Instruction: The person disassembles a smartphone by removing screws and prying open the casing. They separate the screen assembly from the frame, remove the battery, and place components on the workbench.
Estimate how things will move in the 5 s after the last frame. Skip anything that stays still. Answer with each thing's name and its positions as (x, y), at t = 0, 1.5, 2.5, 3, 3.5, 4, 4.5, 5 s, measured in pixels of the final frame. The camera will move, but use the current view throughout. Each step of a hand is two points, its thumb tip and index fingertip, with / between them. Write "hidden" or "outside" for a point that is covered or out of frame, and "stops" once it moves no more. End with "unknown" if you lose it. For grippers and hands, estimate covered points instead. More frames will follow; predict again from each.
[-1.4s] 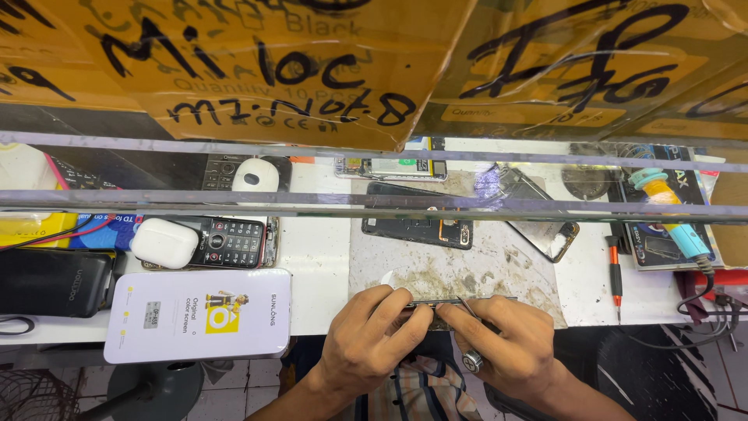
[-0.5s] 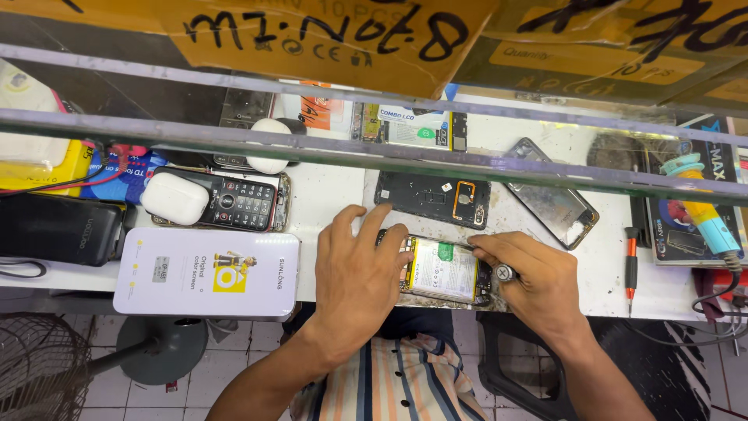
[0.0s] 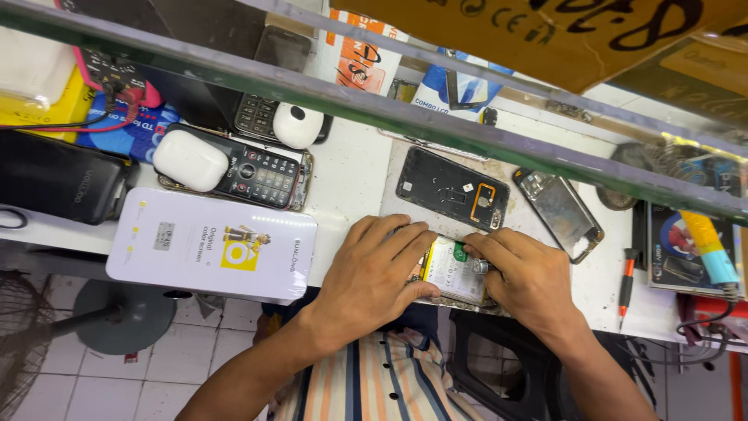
opened smartphone body: (446, 269) (437, 269) (450, 276) (454, 279) (452, 279) (457, 283) stops
white phone battery with yellow edges: (455, 269) (449, 271) (457, 278) (464, 284) (462, 284) stops
thin metal prying blade: hidden hidden (455, 248) (466, 263) (465, 263) (466, 268) (455, 263) (462, 269)
left hand: (434, 294)/(430, 235) (431, 300)/(431, 234) (432, 308)/(444, 243) (431, 298)/(453, 255) (429, 301)/(450, 258) (427, 296)/(450, 263) (425, 307)/(449, 260) (429, 304)/(453, 266)
right hand: (493, 265)/(468, 238) (481, 259)/(462, 242) (485, 264)/(470, 248) (486, 271)/(475, 257) (491, 271)/(474, 256) (470, 274)/(477, 256) (467, 270)/(465, 257) (467, 273)/(469, 258)

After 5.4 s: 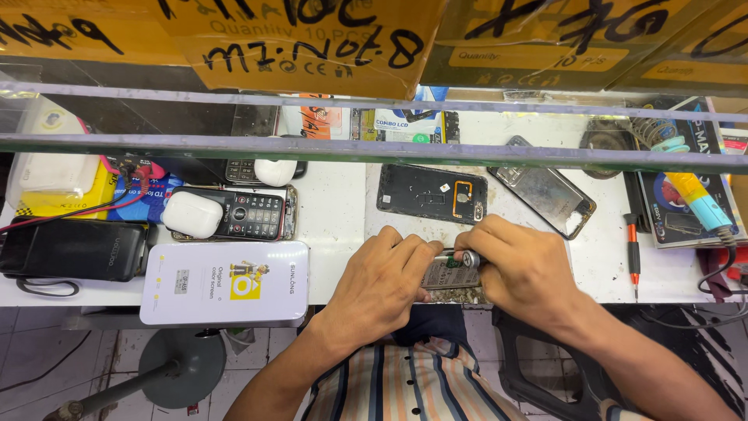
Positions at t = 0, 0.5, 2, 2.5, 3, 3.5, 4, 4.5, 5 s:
white phone battery with yellow edges: (450, 272) (457, 268) (444, 276) (439, 280) (437, 274) (436, 268) (436, 273) (436, 282) (438, 295)
thin metal prying blade: (449, 250) (526, 245) stops
left hand: (428, 299)/(437, 249) (428, 298)/(438, 243) (421, 297)/(429, 249) (420, 298)/(425, 251) (424, 306)/(425, 241) (409, 277)/(390, 214) (410, 261)/(407, 236) (409, 263)/(407, 239) (405, 259)/(403, 236)
right hand: (488, 259)/(467, 247) (531, 248)/(529, 224) (442, 291)/(461, 253) (443, 286)/(464, 269) (442, 288)/(453, 256) (440, 291)/(447, 245) (433, 292)/(453, 261) (458, 285)/(459, 277) (469, 306)/(465, 304)

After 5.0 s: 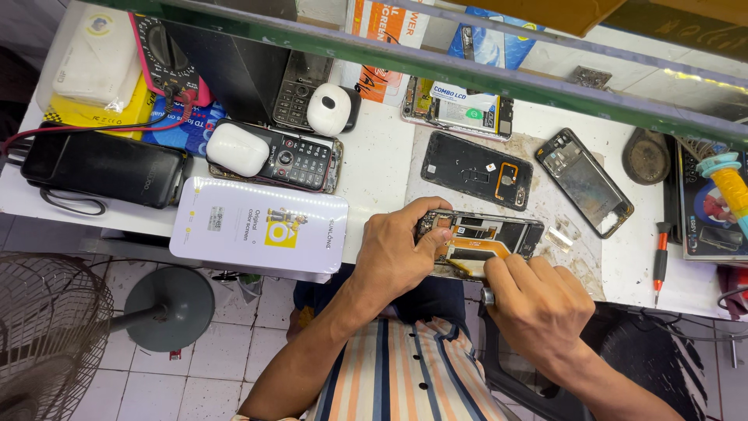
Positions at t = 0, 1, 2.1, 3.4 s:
opened smartphone body: (479, 244) (478, 241) (446, 243) (410, 248)
white phone battery with yellow edges: (477, 269) (569, 233) stops
left hand: (446, 230)/(446, 206) (448, 239)/(431, 198) (444, 268)/(435, 200) (387, 270)/(379, 199)
right hand: (501, 285)/(501, 281) (523, 251)/(532, 231) (472, 233)/(447, 216) (440, 236)/(422, 215)

